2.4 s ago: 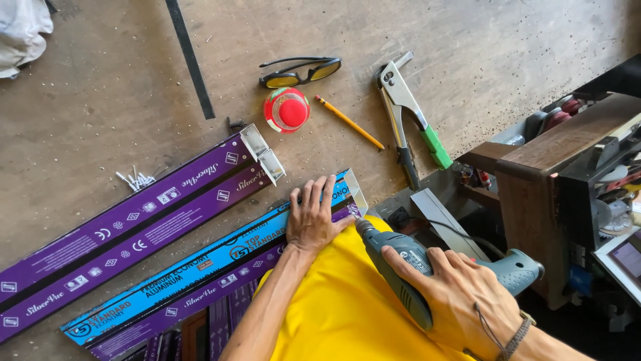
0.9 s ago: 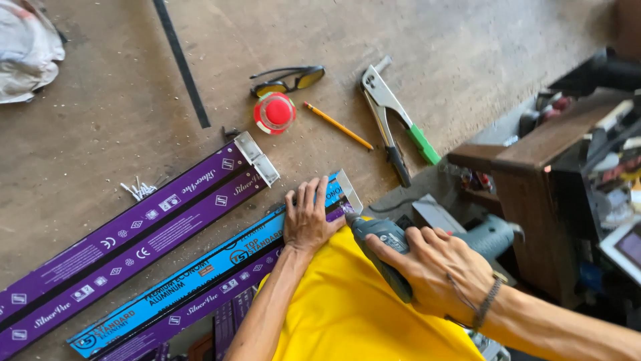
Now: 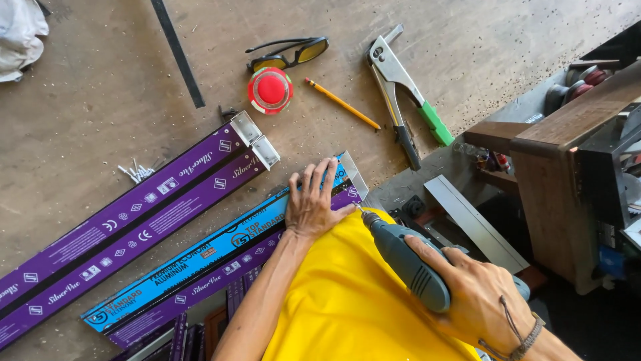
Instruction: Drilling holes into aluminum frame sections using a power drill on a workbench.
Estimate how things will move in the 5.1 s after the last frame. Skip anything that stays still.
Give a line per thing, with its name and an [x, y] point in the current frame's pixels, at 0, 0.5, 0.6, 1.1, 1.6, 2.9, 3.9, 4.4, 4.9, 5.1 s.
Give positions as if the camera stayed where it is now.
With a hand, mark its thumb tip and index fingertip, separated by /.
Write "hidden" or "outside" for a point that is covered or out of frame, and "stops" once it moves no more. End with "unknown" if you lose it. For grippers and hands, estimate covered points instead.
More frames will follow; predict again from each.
teal power drill: [419, 267] [417, 269] [417, 269] [415, 270] [410, 259] [411, 261] [412, 261] [410, 263] [455, 261] [563, 178]
right hand: [422, 302]/[408, 233] [426, 305]/[408, 236] [424, 304]/[408, 237] [423, 305]/[405, 239] [408, 290]/[395, 225] [428, 300]/[384, 239] [414, 291]/[383, 241] [415, 296]/[384, 240] [462, 296]/[456, 235] [531, 235]/[585, 141]

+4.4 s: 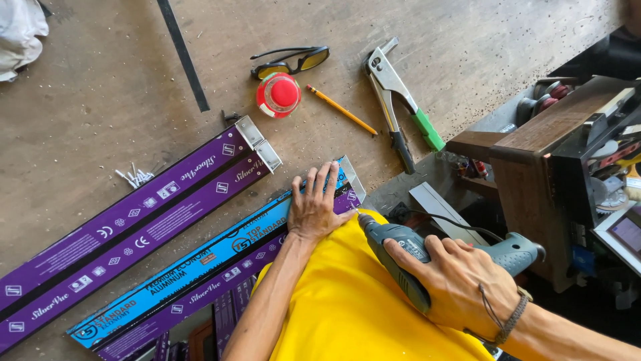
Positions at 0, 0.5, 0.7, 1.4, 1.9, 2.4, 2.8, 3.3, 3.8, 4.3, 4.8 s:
teal power drill: [413, 261] [459, 254] [551, 176] [488, 25] [570, 63] [447, 224] [405, 216] [400, 211] [392, 213] [387, 208] [392, 208]
pair of short blue and purple aluminum sections: [222, 262] [225, 264] [229, 264] [250, 253] [248, 260] [247, 266] [235, 258] [231, 253] [227, 255] [214, 251] [213, 247]
left hand: [357, 210]/[335, 164] [356, 212]/[334, 166] [356, 211]/[335, 165] [422, 195]/[457, 183] [320, 230]/[295, 188] [354, 213]/[318, 166] [349, 176]/[330, 161] [343, 171]/[330, 160] [343, 173]/[330, 160] [333, 177]/[324, 162] [327, 174]/[324, 162]
right hand: [419, 293]/[387, 240] [467, 288]/[459, 230] [525, 229]/[568, 141] [453, 66]/[485, 14] [518, 106]/[584, 65] [446, 259]/[451, 207] [405, 248]/[407, 194] [402, 240]/[400, 189] [396, 242]/[388, 185] [395, 238]/[373, 178] [402, 243]/[375, 180]

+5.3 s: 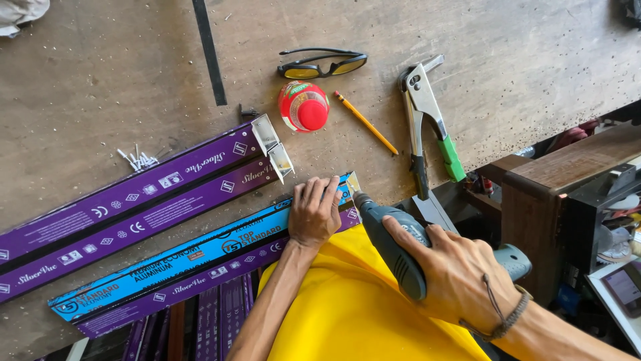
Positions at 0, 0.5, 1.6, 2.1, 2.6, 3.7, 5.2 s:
teal power drill: [401, 248] [407, 246] [421, 255] [411, 260] [408, 257] [404, 254] [440, 266]
pair of short blue and purple aluminum sections: [210, 258] [216, 259] [221, 272] [222, 264] [222, 263] [210, 263] [215, 265]
left hand: [339, 191]/[337, 177] [340, 191]/[338, 176] [342, 194]/[338, 179] [364, 207]/[338, 174] [362, 205]/[340, 174] [341, 196]/[341, 175] [342, 197]/[342, 177]
right hand: [410, 286]/[387, 215] [408, 277]/[379, 222] [433, 305]/[408, 229] [416, 296]/[412, 233] [413, 292]/[406, 230] [412, 292]/[396, 222] [449, 301]/[438, 237]

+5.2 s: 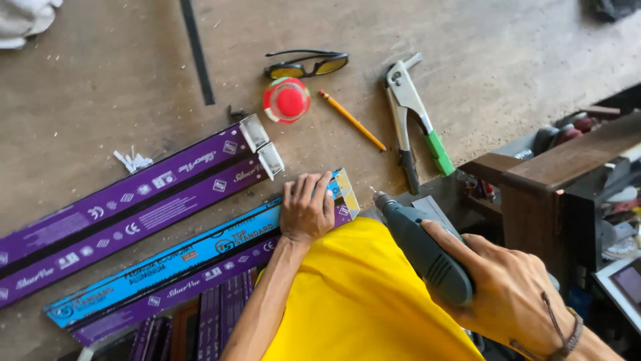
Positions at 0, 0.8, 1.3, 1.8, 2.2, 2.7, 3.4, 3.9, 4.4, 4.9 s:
teal power drill: [427, 251] [410, 263] [397, 262] [396, 262] [394, 262] [391, 251] [393, 251] [410, 262] [432, 273] [406, 275]
pair of short blue and purple aluminum sections: [206, 259] [236, 259] [224, 255] [222, 254] [221, 253] [211, 254] [210, 252] [263, 227] [247, 246] [225, 255]
left hand: [330, 191]/[330, 172] [359, 231]/[335, 221] [360, 209]/[337, 170] [355, 205]/[338, 170] [353, 205]/[337, 170] [355, 211]/[338, 170] [358, 211]/[338, 170] [351, 210]/[328, 172] [373, 217]/[344, 168] [361, 221]/[328, 170]
right hand: [438, 286]/[423, 222] [408, 297]/[413, 238] [402, 307]/[398, 236] [401, 306]/[394, 236] [400, 311]/[393, 236] [391, 279]/[385, 218] [391, 285]/[389, 220] [403, 305]/[401, 239] [435, 319]/[438, 254] [407, 310]/[410, 248]

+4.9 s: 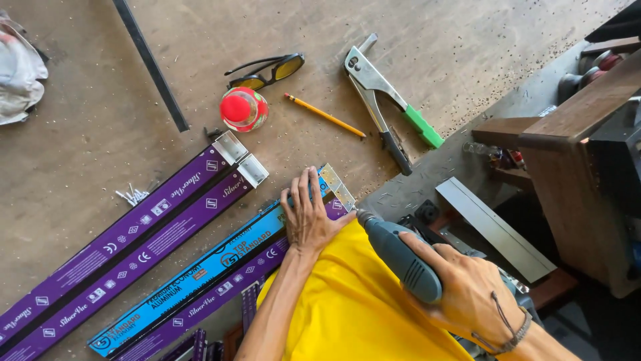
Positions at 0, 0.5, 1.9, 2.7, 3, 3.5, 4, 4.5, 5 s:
teal power drill: [405, 259] [398, 259] [388, 259] [433, 251] [530, 152] [481, 10] [476, 23] [455, 49] [455, 49]
pair of short blue and purple aluminum sections: [226, 269] [226, 269] [222, 269] [222, 271] [221, 271] [194, 292] [191, 291] [191, 291] [171, 307]
left hand: [358, 213]/[313, 170] [355, 211]/[314, 170] [355, 214]/[315, 169] [355, 210]/[315, 170] [358, 212]/[317, 170] [316, 221]/[273, 189] [382, 205]/[382, 183] [224, 275]/[174, 255] [241, 284]/[209, 239]
right hand: [412, 295]/[403, 231] [403, 290]/[395, 232] [396, 287]/[374, 230] [437, 291]/[418, 221] [506, 207]/[537, 135] [448, 57]/outside [461, 54]/outside [341, 188]/[337, 163] [330, 236]/[334, 221]

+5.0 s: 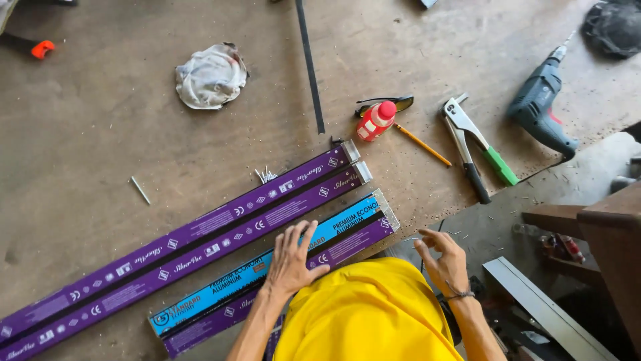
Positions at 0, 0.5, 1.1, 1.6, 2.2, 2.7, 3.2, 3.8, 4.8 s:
pair of short blue and purple aluminum sections: [275, 273] [275, 273] [279, 271] [243, 294] [188, 269] [141, 210] [151, 205] stops
pair of long purple aluminum sections: [180, 254] [180, 254] [180, 254] [180, 254] [180, 254] [169, 257] [192, 274] [212, 257] [118, 295]
left hand: [331, 271]/[315, 223] [301, 227]/[275, 181] [305, 288]/[291, 236] [260, 314]/[258, 258] [210, 290]/[197, 231] [172, 223]/[148, 170] [226, 287]/[213, 227] [239, 278]/[221, 219] [207, 151]/[189, 130]
right hand: [417, 242]/[420, 231] [407, 213]/[410, 202] [390, 230]/[392, 210] [387, 241]/[388, 193] [350, 215]/[356, 218] [346, 159]/[358, 136] [371, 190]/[381, 175] [410, 177]/[414, 157] [439, 231]/[446, 219]

